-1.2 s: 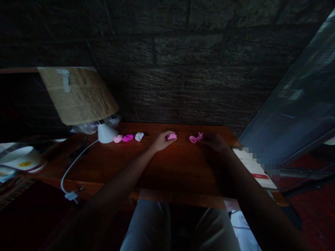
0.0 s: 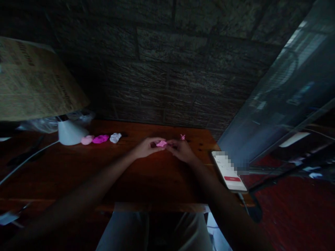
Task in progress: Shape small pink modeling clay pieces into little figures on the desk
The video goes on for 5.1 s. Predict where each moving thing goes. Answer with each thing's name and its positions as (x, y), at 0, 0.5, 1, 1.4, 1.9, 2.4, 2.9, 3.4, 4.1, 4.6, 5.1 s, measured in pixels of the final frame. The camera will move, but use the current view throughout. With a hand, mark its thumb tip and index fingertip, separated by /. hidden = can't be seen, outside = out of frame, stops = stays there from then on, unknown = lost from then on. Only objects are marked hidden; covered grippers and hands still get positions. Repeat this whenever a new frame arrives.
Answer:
pink clay lump: (162, 144) (160, 145) (161, 139) (159, 138) (156, 139) (154, 139) (150, 140) (153, 150) (153, 150) hidden hidden
tiny pink clay strip: hidden hidden hidden hidden hidden (161, 141) (163, 141) (163, 141) (164, 142) (163, 145) (164, 148)
left hand: (163, 149)/(166, 142) (163, 149)/(166, 145) (165, 141)/(164, 139) (163, 142)/(163, 139) (160, 142)/(165, 135) (158, 140)/(162, 138) (155, 141)/(157, 141) (162, 144)/(164, 142) (159, 142)/(161, 142) (163, 146)/(165, 143) (164, 146)/(169, 136)
right hand: (164, 146)/(161, 146) (165, 147)/(162, 149) (167, 139)/(164, 142) (165, 139)/(164, 142) (164, 142)/(162, 144) (164, 142)/(163, 144) (164, 142)/(163, 140) (163, 143)/(161, 144) (163, 144)/(163, 145) (162, 153)/(161, 150) (163, 142)/(165, 144)

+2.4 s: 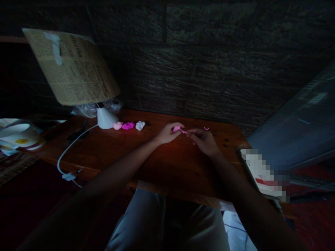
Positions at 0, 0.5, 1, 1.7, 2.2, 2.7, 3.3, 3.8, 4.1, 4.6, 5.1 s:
pink clay lump: (176, 129) (172, 130) (176, 140) stops
tiny pink clay strip: (184, 132) (186, 132) (185, 132) (186, 133) (185, 136) (185, 140) (186, 144) (188, 139) stops
left hand: (180, 131)/(184, 129) (176, 132)/(178, 132) (184, 135)/(187, 133) (181, 132)/(183, 133) (185, 137)/(188, 135) (187, 137)/(192, 127) (186, 145)/(185, 145) (189, 141)/(189, 138) (187, 138)/(189, 137) (187, 139)/(189, 139) (187, 140)/(188, 141)
right hand: (188, 133)/(185, 135) (188, 133)/(185, 131) (186, 134)/(183, 135) (186, 135)/(185, 136) (183, 144)/(183, 141) (187, 133)/(187, 135) (195, 146)/(192, 147) (188, 141)/(186, 140) (187, 139)/(186, 140) stops

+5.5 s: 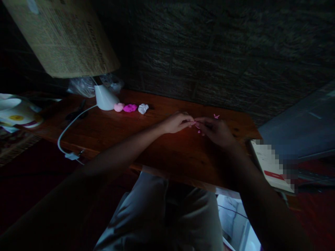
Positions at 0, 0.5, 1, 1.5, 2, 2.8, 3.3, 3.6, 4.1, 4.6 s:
tiny pink clay strip: (194, 123) (194, 122) (194, 122) (193, 124) (194, 120) (196, 120) (195, 122) (195, 120) (188, 111) (183, 102)
left hand: (194, 124)/(193, 128) (194, 124)/(194, 125) (193, 124)/(194, 124) (193, 126)/(193, 127) (195, 125)/(197, 119) (198, 119)/(198, 119) (199, 120)/(201, 119) (198, 119)/(198, 120) (197, 116)/(198, 122) (184, 101)/(182, 109)
right hand: (194, 124)/(191, 123) (194, 123)/(192, 125) (193, 124)/(192, 123) (192, 126)/(191, 131) (194, 122)/(192, 126) (195, 121)/(192, 122) (195, 121)/(192, 122) (195, 120)/(191, 122) (195, 116)/(189, 122) (194, 99)/(189, 109)

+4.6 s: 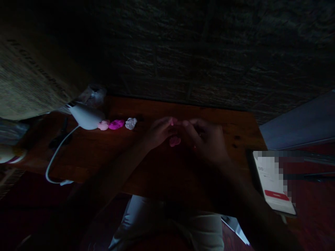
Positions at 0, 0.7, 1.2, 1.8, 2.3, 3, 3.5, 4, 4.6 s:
tiny pink clay strip: (172, 122) (182, 133) (182, 129) (182, 125) (185, 128) (182, 127) (185, 131) stops
left hand: (174, 119)/(173, 125) (184, 129)/(193, 130) (183, 128)/(191, 129) (183, 126)/(185, 125) (183, 131)/(183, 120) (183, 131)/(185, 124) (183, 136)/(184, 125) (183, 134)/(182, 137) (183, 132)/(183, 133)
right hand: (184, 124)/(180, 131) (179, 137)/(174, 142) (183, 132)/(180, 141) (184, 129)/(180, 135) (182, 132)/(180, 129) (182, 133)/(180, 131) (183, 133)/(181, 134) (185, 132)/(182, 133) (184, 133)/(181, 130)

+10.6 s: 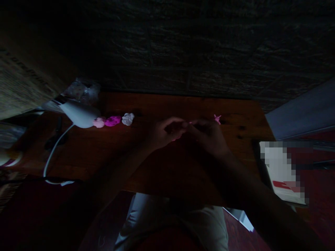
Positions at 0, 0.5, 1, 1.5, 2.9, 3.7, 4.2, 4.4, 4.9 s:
left hand: (184, 131)/(184, 124) (184, 127)/(183, 125) (182, 126)/(183, 126) (184, 127)/(183, 128) (182, 128)/(181, 132) (182, 124)/(182, 134) (184, 122)/(184, 130) (185, 123)/(186, 129) (188, 130)/(184, 131)
right hand: (183, 124)/(182, 132) (184, 123)/(183, 125) (185, 125)/(182, 124) (186, 125)/(183, 127) (186, 125)/(183, 121) stops

